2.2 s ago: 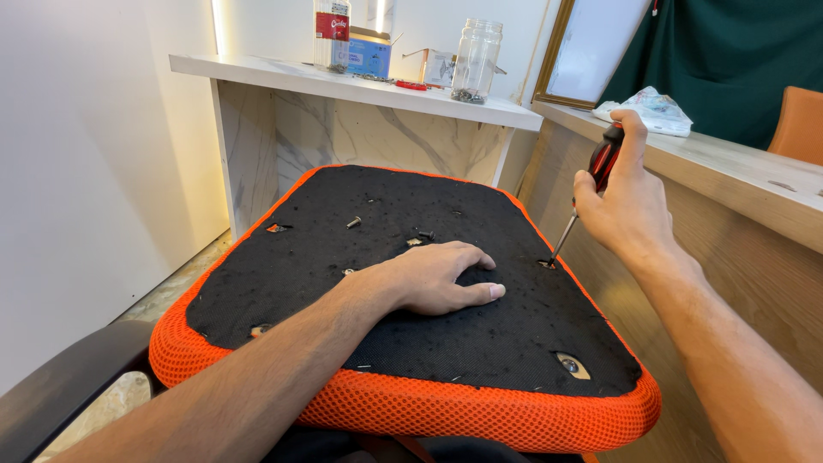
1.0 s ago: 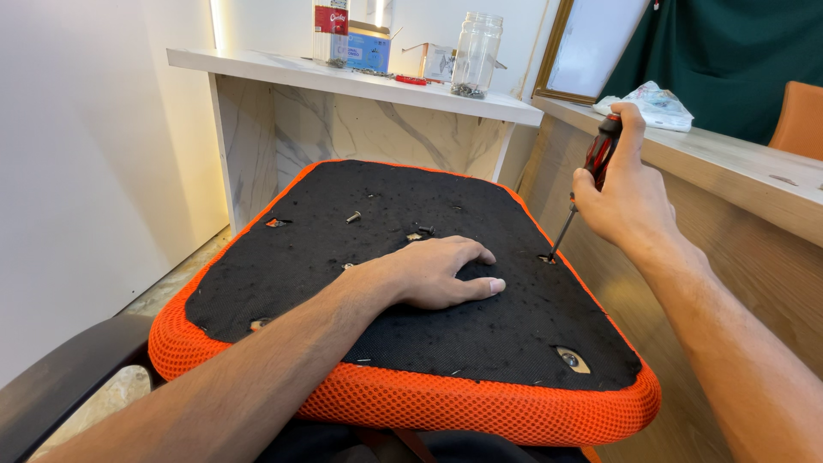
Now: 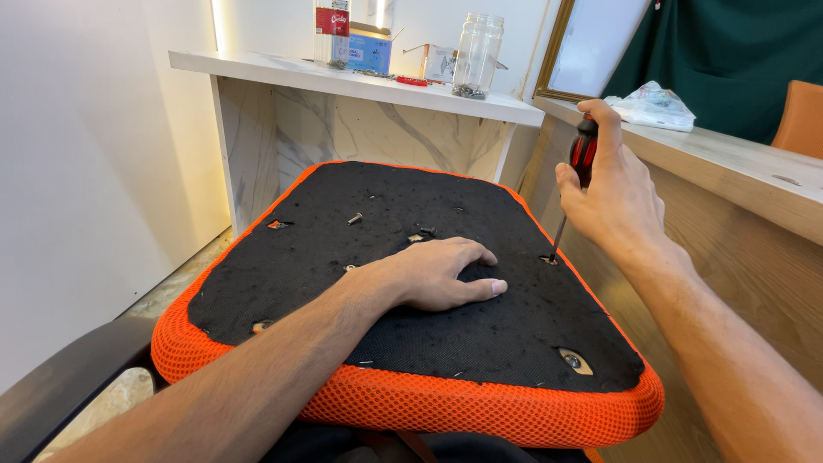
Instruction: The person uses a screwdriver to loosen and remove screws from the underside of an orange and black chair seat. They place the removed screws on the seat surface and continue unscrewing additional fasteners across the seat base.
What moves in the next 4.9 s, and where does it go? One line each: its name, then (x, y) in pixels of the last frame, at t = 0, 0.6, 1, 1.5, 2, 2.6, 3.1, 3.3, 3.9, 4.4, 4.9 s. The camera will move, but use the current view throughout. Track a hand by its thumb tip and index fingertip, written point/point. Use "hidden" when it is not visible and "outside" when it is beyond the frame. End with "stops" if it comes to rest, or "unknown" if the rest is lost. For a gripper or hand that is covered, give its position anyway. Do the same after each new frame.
red and black screwdriver: (580, 161) (565, 161) (566, 160) (581, 162) (574, 161) (589, 161) (585, 159) (579, 160) (604, 166) stops
right hand: (563, 171)/(588, 98) (555, 185)/(576, 110) (554, 177)/(574, 99) (564, 182)/(594, 115) (552, 175)/(575, 107) (571, 169)/(596, 106) (569, 168)/(587, 101) (564, 178)/(585, 113) (587, 181)/(624, 112) (594, 179)/(642, 114) (587, 182)/(632, 113)

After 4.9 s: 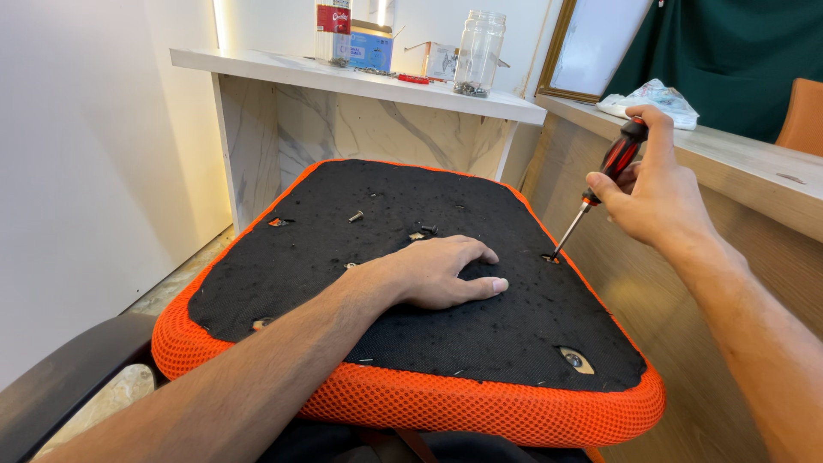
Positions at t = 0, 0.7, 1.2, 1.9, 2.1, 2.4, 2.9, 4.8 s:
red and black screwdriver: (613, 165) (602, 161) (593, 159) (594, 160) (600, 160) (617, 165) (600, 163) (584, 163)
right hand: (591, 180)/(637, 110) (580, 168)/(616, 94) (576, 178)/(610, 105) (578, 176)/(605, 94) (579, 179)/(618, 109) (596, 183)/(643, 119) (574, 172)/(616, 107) (570, 182)/(602, 106)

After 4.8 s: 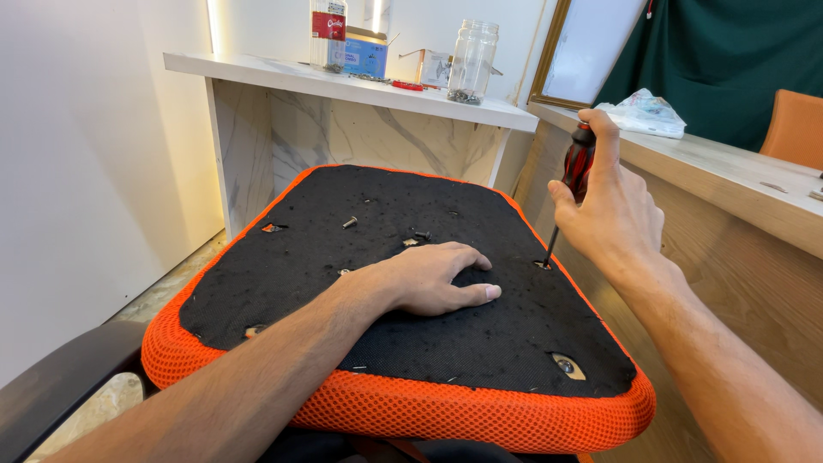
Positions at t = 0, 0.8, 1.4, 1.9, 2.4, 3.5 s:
red and black screwdriver: (574, 171) (585, 173) (609, 176) (582, 170) (570, 172) (569, 169)
right hand: (560, 190)/(591, 116) (567, 188)/(602, 121) (586, 182)/(631, 115) (564, 184)/(592, 116) (553, 189)/(578, 118) (555, 183)/(578, 109)

